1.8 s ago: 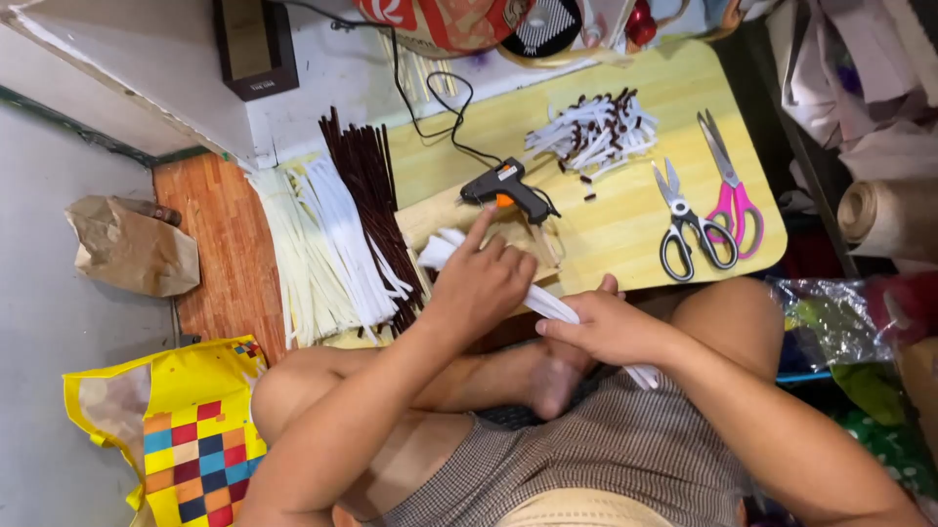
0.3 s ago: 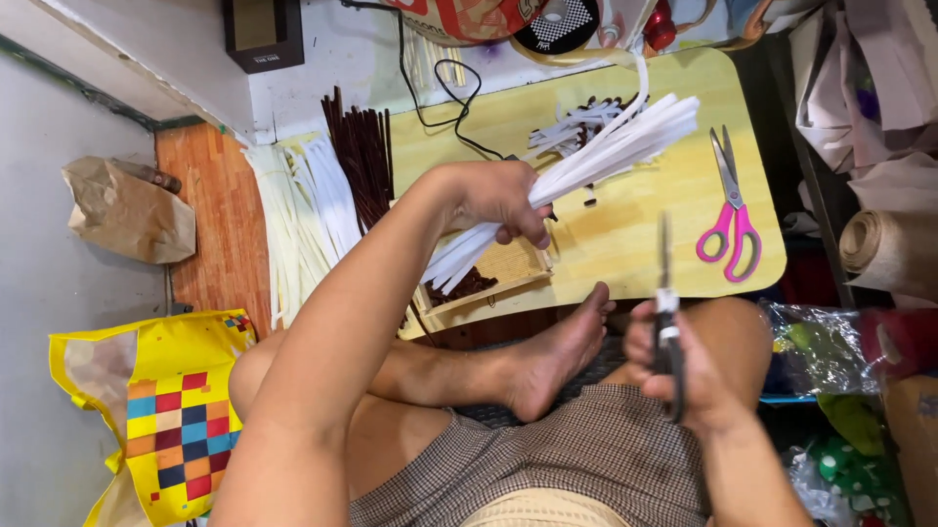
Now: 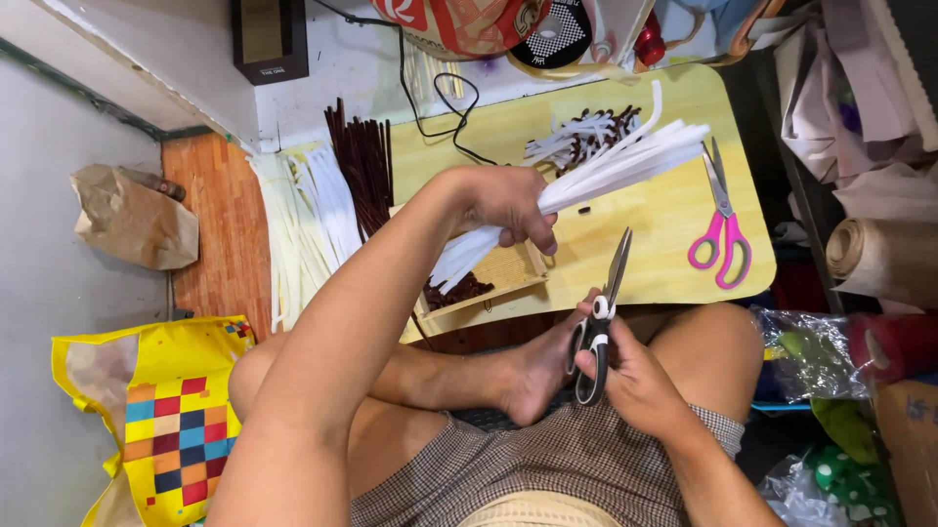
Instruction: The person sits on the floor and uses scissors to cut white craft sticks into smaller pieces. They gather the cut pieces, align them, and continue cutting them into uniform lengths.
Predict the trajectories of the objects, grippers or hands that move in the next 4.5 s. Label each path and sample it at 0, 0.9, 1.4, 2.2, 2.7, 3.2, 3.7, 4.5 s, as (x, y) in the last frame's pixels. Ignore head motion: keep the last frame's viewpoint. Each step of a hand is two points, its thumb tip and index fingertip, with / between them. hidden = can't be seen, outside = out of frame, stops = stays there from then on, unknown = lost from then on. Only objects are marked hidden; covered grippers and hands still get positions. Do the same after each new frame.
bundle of white pipe cleaners: (554, 196) (562, 230) (565, 235) (599, 248) (611, 252) stops
black and white scissors: (602, 315) (575, 276) (576, 276) (606, 284) (624, 276) (631, 266) (628, 259) (626, 268)
left hand: (556, 256)/(542, 225) (561, 284)/(552, 269) (564, 280)/(547, 267) (587, 287)/(575, 279) (593, 288)/(586, 282) (599, 282)/(590, 277) stops
right hand: (580, 354)/(583, 302) (564, 312)/(565, 268) (560, 314)/(554, 281) (591, 315)/(579, 304) (606, 302)/(595, 307) (619, 297)/(603, 295) (617, 284)/(597, 281) (606, 286)/(603, 311)

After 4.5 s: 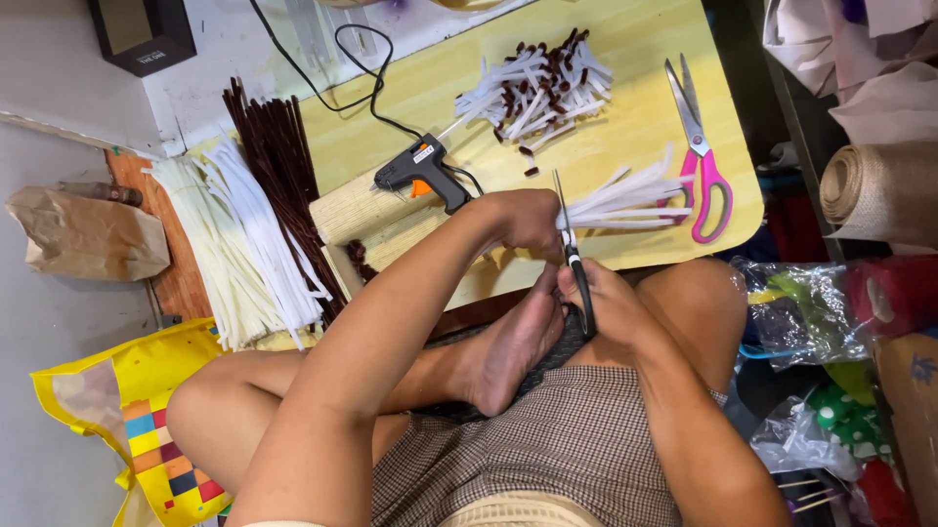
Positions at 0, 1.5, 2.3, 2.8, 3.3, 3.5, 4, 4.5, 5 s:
left hand: (554, 254)/(541, 249) (552, 252)/(537, 243) (545, 225)/(533, 228) (547, 228)/(538, 231) (543, 233)/(533, 237) (540, 230)/(533, 235) (545, 232)/(537, 234) (548, 226)/(535, 227) (559, 240)/(539, 240)
right hand: (556, 265)/(562, 288) (560, 257)/(558, 288) (568, 255)/(560, 283) (570, 252)/(565, 282) (553, 260)/(558, 291) (559, 261)/(567, 291) (572, 252)/(561, 282) (567, 263)/(557, 296) (564, 265)/(562, 294)

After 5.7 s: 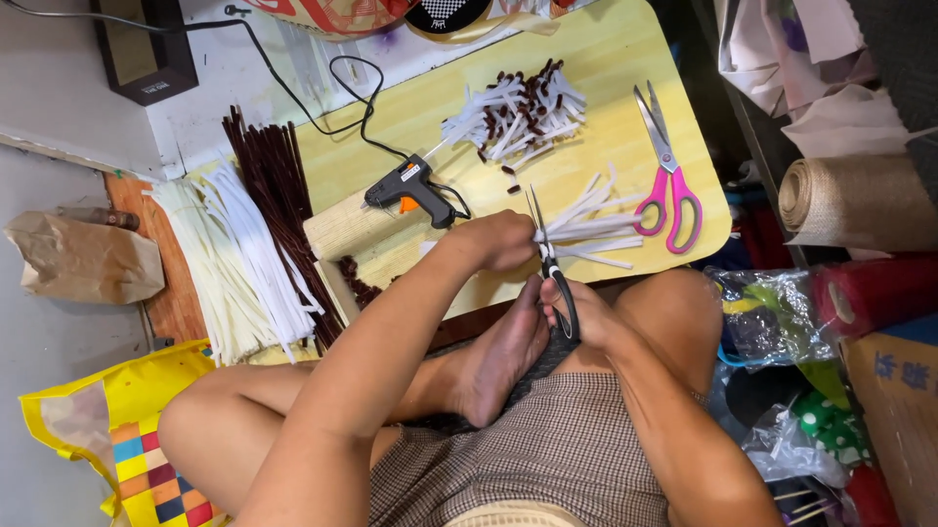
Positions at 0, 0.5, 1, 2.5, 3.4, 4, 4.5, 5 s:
bundle of white pipe cleaners: (536, 237) (535, 236) (536, 232) (529, 239) (520, 249) (507, 248) (503, 245) (506, 241)
left hand: (536, 254)/(520, 255) (532, 251)/(517, 252) (537, 250)/(519, 250) (523, 250)/(511, 254) (514, 258)/(508, 263) (520, 256)/(511, 258) (529, 258)/(517, 256) (533, 251)/(516, 251)
right hand: (542, 280)/(544, 306) (541, 282)/(543, 306) (542, 280)/(543, 303) (549, 269)/(538, 300) (550, 274)/(540, 303) (546, 275)/(538, 299) (552, 274)/(541, 302) (555, 297)/(532, 301)

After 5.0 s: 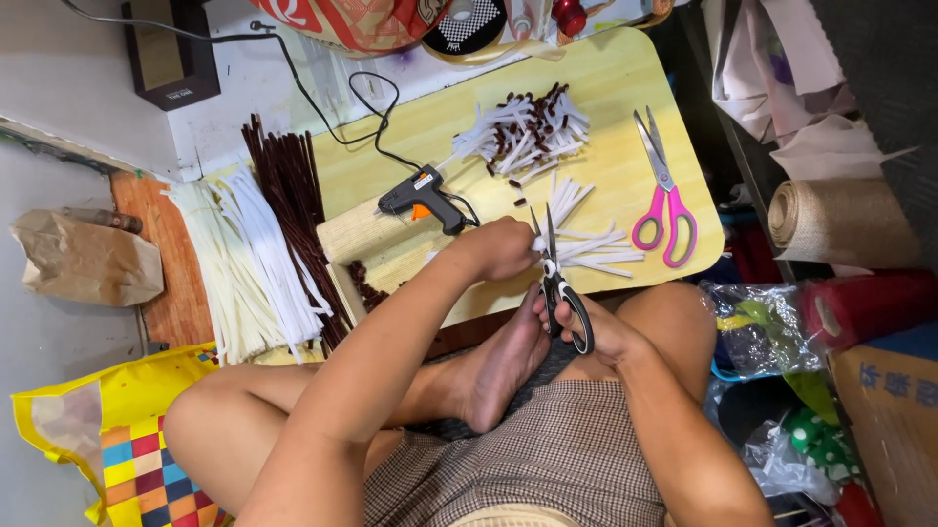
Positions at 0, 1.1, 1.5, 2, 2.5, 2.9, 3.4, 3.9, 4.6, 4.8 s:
bundle of white pipe cleaners: (513, 249) (390, 302) (391, 289) (420, 309) (430, 315) (445, 297) (434, 306) stops
black and white scissors: (554, 277) (587, 191) stops
bunch of short white pipe cleaner pieces: (586, 237) (546, 241) (558, 226) (538, 278) (505, 289) (483, 284) (477, 283) (474, 283) (465, 300) (466, 294)
left hand: (539, 259)/(522, 260) (425, 296)/(397, 322) (418, 285)/(396, 310) (453, 279)/(433, 288) (458, 294)/(455, 271) (456, 296)/(440, 270) (413, 295)/(423, 288) (421, 289)/(418, 282) (435, 290)/(434, 282) (423, 284)/(421, 285)
right hand: (560, 303)/(536, 308) (564, 275)/(523, 214) (563, 241)/(567, 221) (506, 282)/(506, 260) (476, 298)/(472, 269) (448, 307)/(444, 289) (450, 302)/(442, 287) (447, 297)/(446, 277) (433, 303)/(433, 299) (437, 307)/(441, 301)

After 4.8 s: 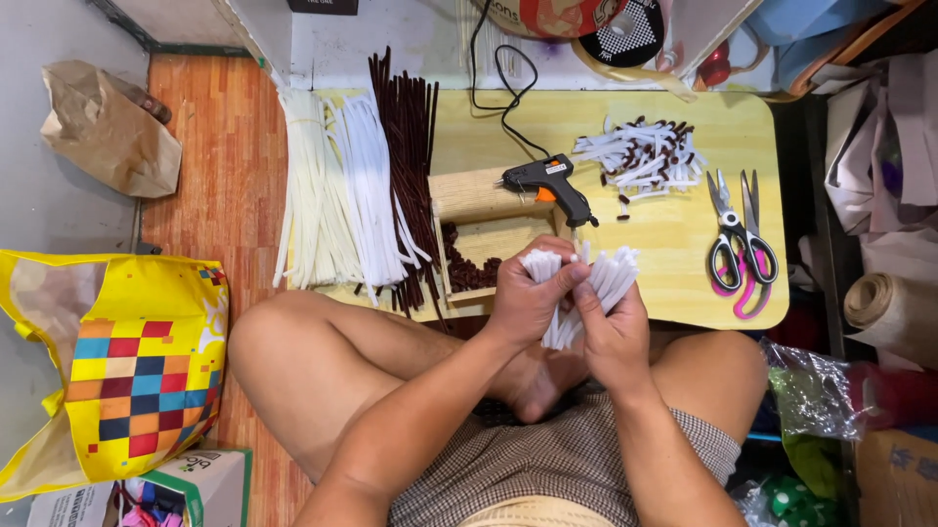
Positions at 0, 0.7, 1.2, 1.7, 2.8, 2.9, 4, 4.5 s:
bundle of white pipe cleaners: (575, 287) (524, 265) (553, 283) (555, 284) (567, 279) (567, 281) (557, 285) (546, 280)
bunch of short white pipe cleaner pieces: (602, 285) (620, 290) (606, 289) (622, 284) hidden hidden hidden hidden
left hand: (585, 263)/(574, 264) (558, 236)/(555, 242) (592, 279)/(585, 271) (609, 283)/(599, 267) (600, 276)/(600, 258) (598, 277)/(600, 268) (572, 240)/(581, 242) (574, 246)/(563, 238)
right hand: (580, 289)/(585, 285) (604, 280)/(596, 276) (592, 295)/(598, 280) (592, 278)/(602, 272) (576, 286)/(572, 303) (581, 289)/(572, 303) (596, 272)/(583, 295) (642, 274)/(637, 266)

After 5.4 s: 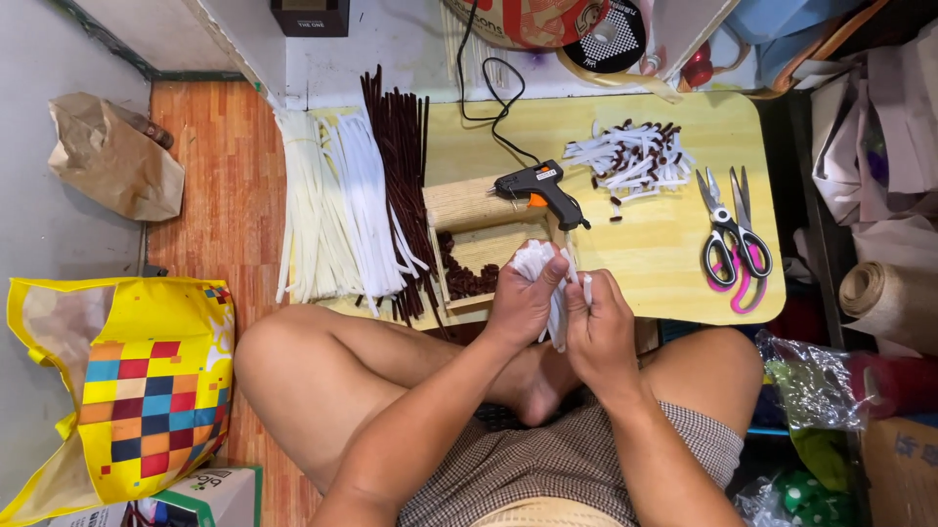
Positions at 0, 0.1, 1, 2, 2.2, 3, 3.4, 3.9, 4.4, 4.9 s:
bundle of white pipe cleaners: (545, 281) (544, 276) (541, 275) (504, 264) (497, 263) (523, 268) (551, 281) (579, 291) (615, 287) (610, 277)
small wooden tray: (491, 242) (491, 242) (491, 242) (491, 242) (491, 242) (491, 242) (491, 242) (491, 242) (499, 232) (503, 203)
left hand: (565, 258)/(561, 269) (571, 264)/(563, 268) (579, 264)/(567, 269) (484, 203)/(490, 228) (475, 198)/(482, 227) (552, 240)/(527, 235) (582, 259)/(569, 262) (573, 327)/(558, 246) (553, 304)/(544, 297) (558, 291)/(543, 274)
right hand: (576, 282)/(572, 289) (570, 282)/(570, 289) (554, 319)/(558, 279) (584, 324)/(570, 318) (603, 307)/(590, 308) (558, 296)/(558, 289) (540, 332)/(560, 293) (582, 332)/(578, 333) (613, 318)/(609, 318) (615, 312)/(612, 291)

